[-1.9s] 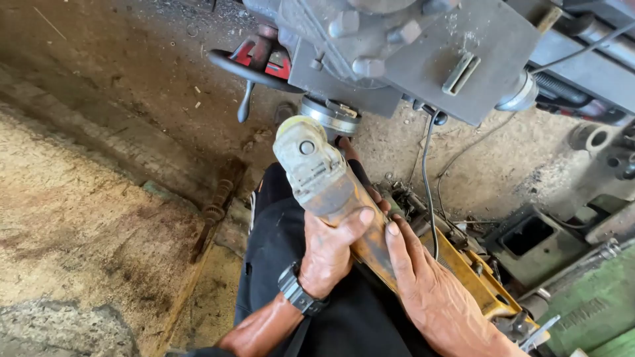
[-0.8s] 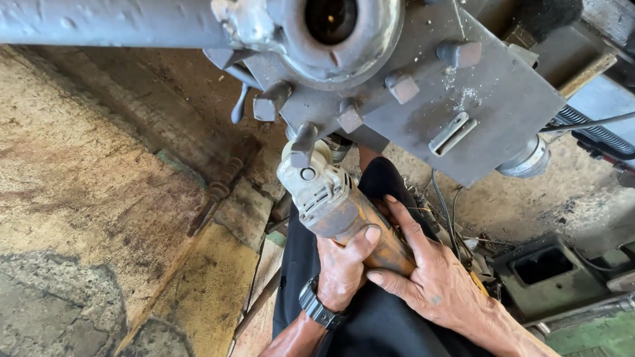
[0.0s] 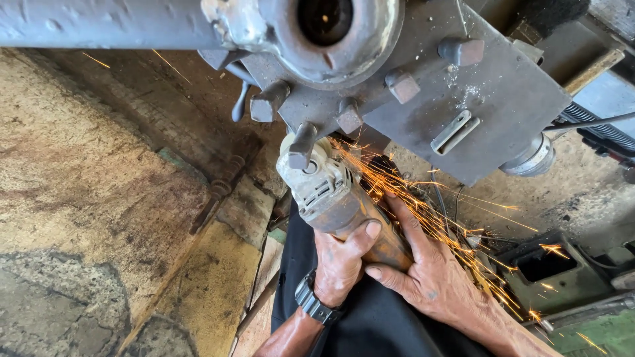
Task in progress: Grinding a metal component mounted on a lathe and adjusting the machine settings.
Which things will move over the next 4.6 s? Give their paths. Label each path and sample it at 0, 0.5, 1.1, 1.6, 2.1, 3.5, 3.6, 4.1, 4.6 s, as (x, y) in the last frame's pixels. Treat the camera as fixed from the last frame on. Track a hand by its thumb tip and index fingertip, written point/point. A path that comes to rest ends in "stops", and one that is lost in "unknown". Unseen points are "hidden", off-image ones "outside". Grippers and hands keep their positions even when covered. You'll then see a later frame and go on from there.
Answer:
left hand: (376, 224)/(356, 186) (375, 221)/(355, 186) (375, 224)/(355, 186) (377, 225)/(356, 192) (378, 227)/(359, 197) (383, 231)/(360, 194) (382, 230)/(359, 194) (378, 229)/(354, 189) (382, 235)/(360, 200)
right hand: (371, 268)/(390, 191) (370, 265)/(393, 192) (367, 267)/(393, 200) (368, 267)/(392, 197) (370, 271)/(395, 199) (376, 273)/(403, 203) (375, 274)/(402, 204) stops

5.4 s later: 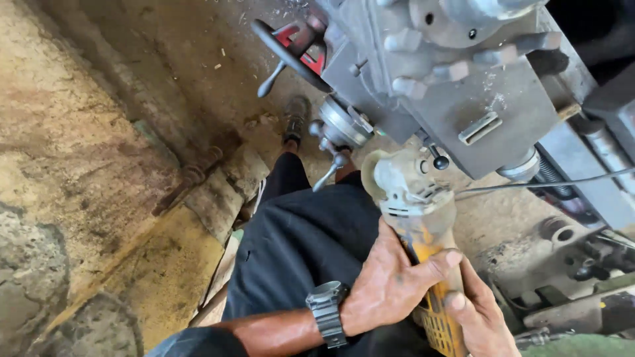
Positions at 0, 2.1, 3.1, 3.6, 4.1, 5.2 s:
yellow angle grinder: (429, 248) outside outside outside outside outside
left hand: (453, 249)/(428, 207) outside (259, 224)/(257, 199) (314, 186)/(287, 163) (338, 164)/(306, 128) (314, 164)/(309, 120)
right hand: (455, 296)/(462, 259) outside outside outside/(633, 10) (434, 182)/(445, 162) (301, 159)/(324, 118)

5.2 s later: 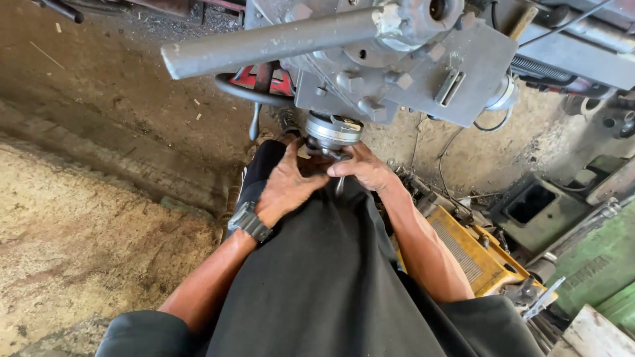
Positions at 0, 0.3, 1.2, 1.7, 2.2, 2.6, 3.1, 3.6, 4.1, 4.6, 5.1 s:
folded metal clip (first): (343, 122) (343, 122) (343, 122) (350, 125) (349, 125) (350, 125) (354, 126) (416, 156) (342, 172) (390, 116) (421, 89)
folded metal clip (second): (352, 126) (352, 126) (352, 126) (352, 126) (358, 127) (360, 125) (365, 130) (508, 136) (485, 31) outside outside
silver ball crank handle with dial: (329, 147) (330, 145) (346, 149) (351, 148) stops
left hand: (331, 174)/(307, 137) (315, 156)/(301, 141) (340, 124)/(340, 111) (341, 128)/(340, 118) (340, 126)/(344, 115) (339, 125)/(344, 114) (349, 127)/(348, 119) (412, 172)/(408, 162) (337, 178)/(325, 160) (382, 119)/(374, 116) (419, 101)/(406, 104)
right hand: (318, 176)/(319, 130) (316, 172)/(318, 157) (295, 168)/(300, 180) (360, 147)/(375, 124) (364, 141)/(367, 118) (388, 119)/(382, 109) (356, 131)/(366, 116) (525, 123)/(519, 131) outside (488, 95)/(501, 71) (569, 60)/(572, 50)

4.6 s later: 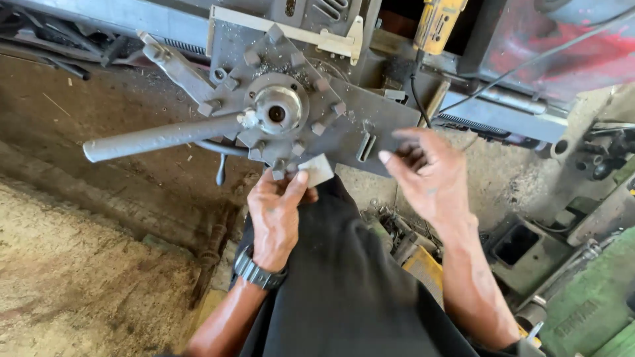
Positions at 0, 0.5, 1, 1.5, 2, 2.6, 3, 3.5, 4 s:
folded metal clip (first): (316, 171) (339, 150) (335, 154) (334, 152) (353, 172) (320, 232) (292, 249) (283, 240) (280, 221)
folded metal clip (second): (356, 42) outside outside outside outside hidden hidden hidden hidden
folded metal clip (third): hidden hidden (417, 100) (416, 100) (475, 130) (347, 223) (311, 237) (300, 234) (291, 222)
left hand: (305, 174)/(301, 171) (333, 160)/(326, 162) (327, 164)/(319, 166) (327, 163)/(318, 163) (343, 180)/(336, 178) (307, 236)/(302, 222) (282, 251)/(281, 236) (276, 241)/(278, 227) (274, 220)/(275, 208)
right hand: (387, 157)/(394, 138) (437, 133)/(438, 125) (431, 112)/(435, 90) (420, 100)/(425, 98) (479, 143)/(469, 115) (354, 231)/(349, 209) (315, 244)/(313, 224) (296, 241)/(300, 225) (286, 227)/(290, 217)

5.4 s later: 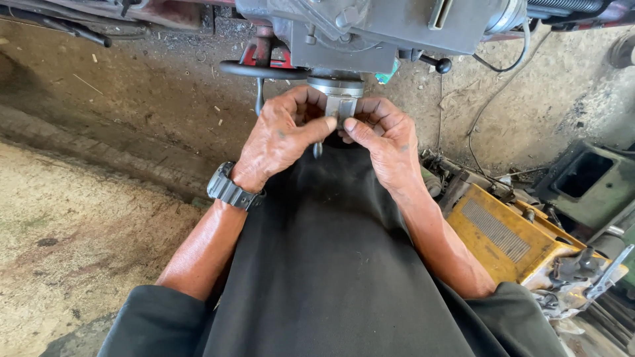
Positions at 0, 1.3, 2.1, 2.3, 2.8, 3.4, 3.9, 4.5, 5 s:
folded metal clip (first): (335, 111) (350, 119) (358, 121) (350, 114) (337, 110) (340, 104) (342, 104) (336, 87) (337, 80)
folded metal clip (third): (348, 111) (358, 118) (368, 120) (364, 117) (352, 112) (354, 106) (354, 104) (347, 88) (348, 80)
left hand: (336, 118)/(330, 112) (351, 120)/(344, 118) (355, 131)/(342, 130) (341, 124)/(331, 120) (329, 111)/(330, 96) (338, 103)/(334, 98) (341, 101)/(336, 96) (338, 91)/(335, 78) (336, 80)/(336, 68)
right hand: (347, 120)/(349, 109) (361, 128)/(353, 116) (367, 135)/(361, 117) (367, 133)/(363, 114) (349, 124)/(353, 103) (342, 114)/(348, 101) (344, 112)/(348, 100) (338, 94)/(343, 80) (341, 81)/(345, 71)

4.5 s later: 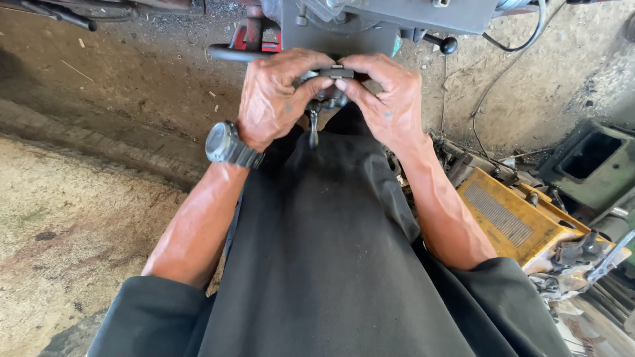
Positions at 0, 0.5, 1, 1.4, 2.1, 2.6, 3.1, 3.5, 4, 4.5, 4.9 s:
folded metal clip (first): (333, 72) (334, 64) stops
folded metal clip (third): (345, 73) (346, 65) stops
left hand: (335, 78)/(332, 62) (333, 64)/(333, 50) (332, 64)/(334, 50) (333, 64)/(335, 51) (328, 63)/(331, 53) (329, 62)/(332, 50) (311, 102)/(321, 120) (324, 109)/(326, 129) (327, 110)/(324, 128) (364, 125)/(367, 112) (368, 135)/(377, 120)
right hand: (336, 80)/(341, 65) (339, 66)/(343, 54) (339, 65)/(345, 52) (342, 65)/(348, 50) (341, 60)/(344, 51) stops

